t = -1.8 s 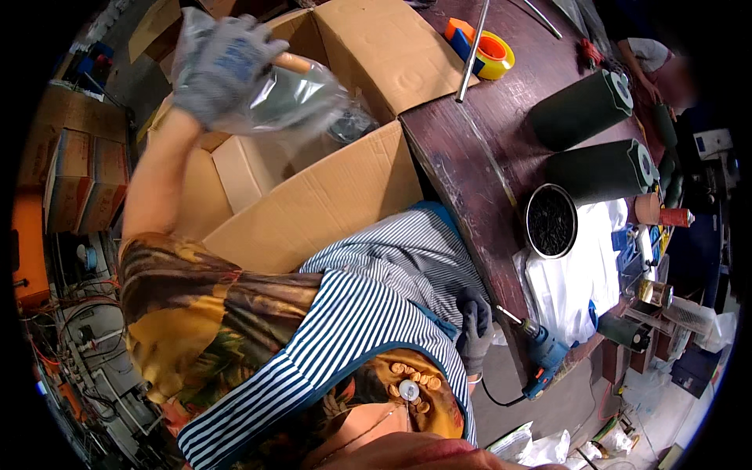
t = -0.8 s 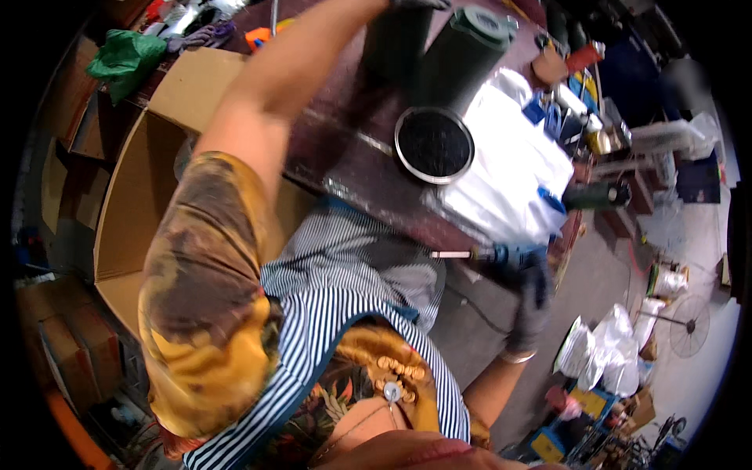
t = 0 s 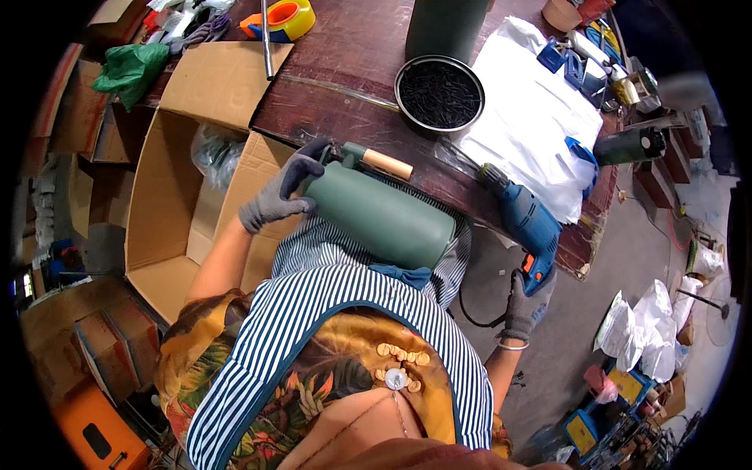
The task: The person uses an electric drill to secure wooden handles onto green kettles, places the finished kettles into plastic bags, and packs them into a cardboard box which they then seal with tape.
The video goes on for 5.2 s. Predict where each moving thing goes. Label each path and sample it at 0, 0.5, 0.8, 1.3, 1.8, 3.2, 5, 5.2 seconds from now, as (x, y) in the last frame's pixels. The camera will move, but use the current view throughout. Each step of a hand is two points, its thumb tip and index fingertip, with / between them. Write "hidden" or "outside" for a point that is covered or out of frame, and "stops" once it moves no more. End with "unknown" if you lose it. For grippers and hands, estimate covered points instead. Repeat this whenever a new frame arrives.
green kettle with wooden handle: (376, 214) (376, 215) (376, 215) (376, 215) (376, 215) (366, 221) (351, 177) (380, 187)
blue electric drill: (528, 221) (524, 224) (523, 223) (497, 210) (497, 210) (519, 239) (565, 210) (554, 205)
small black screw: hidden hidden hidden (391, 135) (392, 136) (407, 181) hidden hidden
left hand: (315, 201)/(321, 163) (439, 114)/(454, 104) (424, 92)/(435, 82) (385, 132)/(395, 129) (389, 130)/(397, 129) (355, 173)/(368, 149) (398, 196)/(403, 184) (437, 230)/(436, 225)
right hand: (518, 272)/(554, 263) (512, 277)/(551, 269) (510, 279)/(548, 270) (488, 266)/(527, 254) (487, 268)/(529, 257) (519, 287)/(552, 266) (567, 252)/(593, 230) (574, 171)/(592, 160)

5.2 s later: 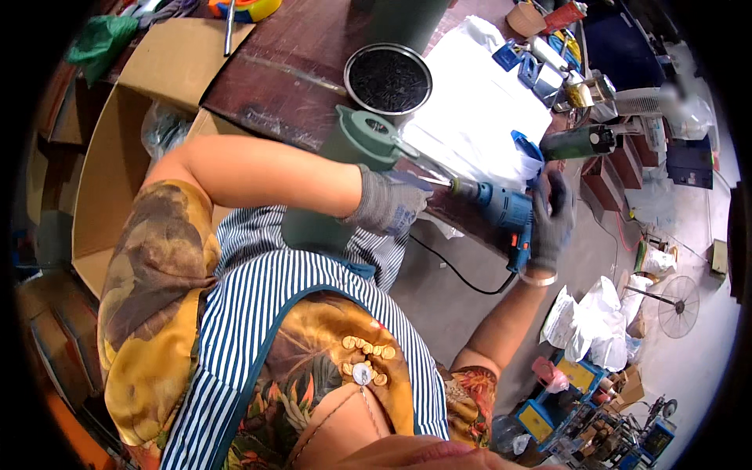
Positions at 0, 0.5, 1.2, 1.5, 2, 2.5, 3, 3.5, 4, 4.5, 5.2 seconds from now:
green kettle with wooden handle: (338, 176) (338, 188) (338, 188) (338, 188) (331, 190) (101, 172) (142, 115) (136, 116) stops
green kettle with wooden handle: (405, 20) (405, 20) (405, 20) (405, 20) (405, 20) (405, 20) (405, 20) (423, 5) (252, 51) (338, 206) (342, 211)
blue electric drill: (508, 209) (512, 227) (512, 227) (512, 227) (512, 227) (512, 227) (512, 227) (512, 227) (512, 225) (476, 215) (474, 217)
clear plastic bag: hidden (482, 136) (399, 100) (379, 133) (339, 174) (105, 170) (142, 115) stops
left hand: (389, 225)/(388, 220) (481, 120)/(479, 103) (353, 56)/(371, 56) (303, 156)/(312, 142) (348, 132)/(388, 102) (75, 165)/(77, 133) (161, 97)/(159, 92) outside (218, 36)/outside (291, 165)/(283, 119) (394, 113)/(412, 96)
right hand: (530, 181)/(548, 172) (536, 139)/(532, 129) (439, 181)/(427, 172) (422, 210)/(427, 202) (381, 224)/(402, 204) (341, 232)/(348, 197) (344, 233)/(353, 204) (374, 228)/(375, 196) (509, 263)/(541, 249) (470, 265)/(506, 251) (468, 270)/(501, 253)

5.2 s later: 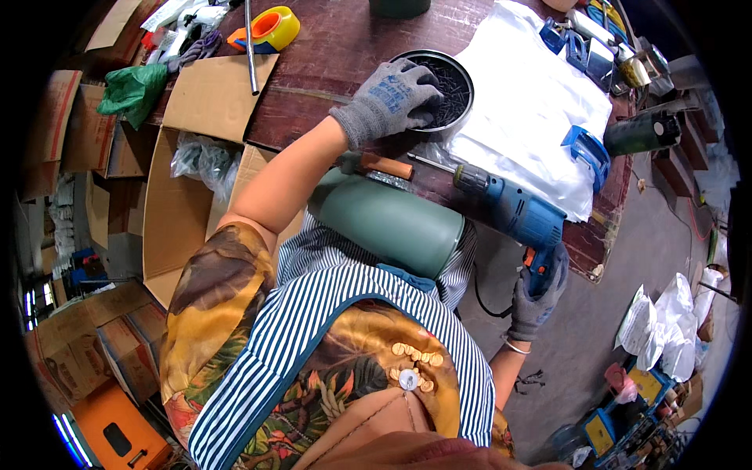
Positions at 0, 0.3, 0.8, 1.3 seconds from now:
left hand: (424, 117)/(438, 96) (422, 113)/(433, 100) (431, 113)/(455, 99) (425, 107)/(443, 87)
right hand: (526, 272)/(559, 252) (521, 262)/(559, 241) (518, 260)/(561, 235) (518, 260)/(562, 233)

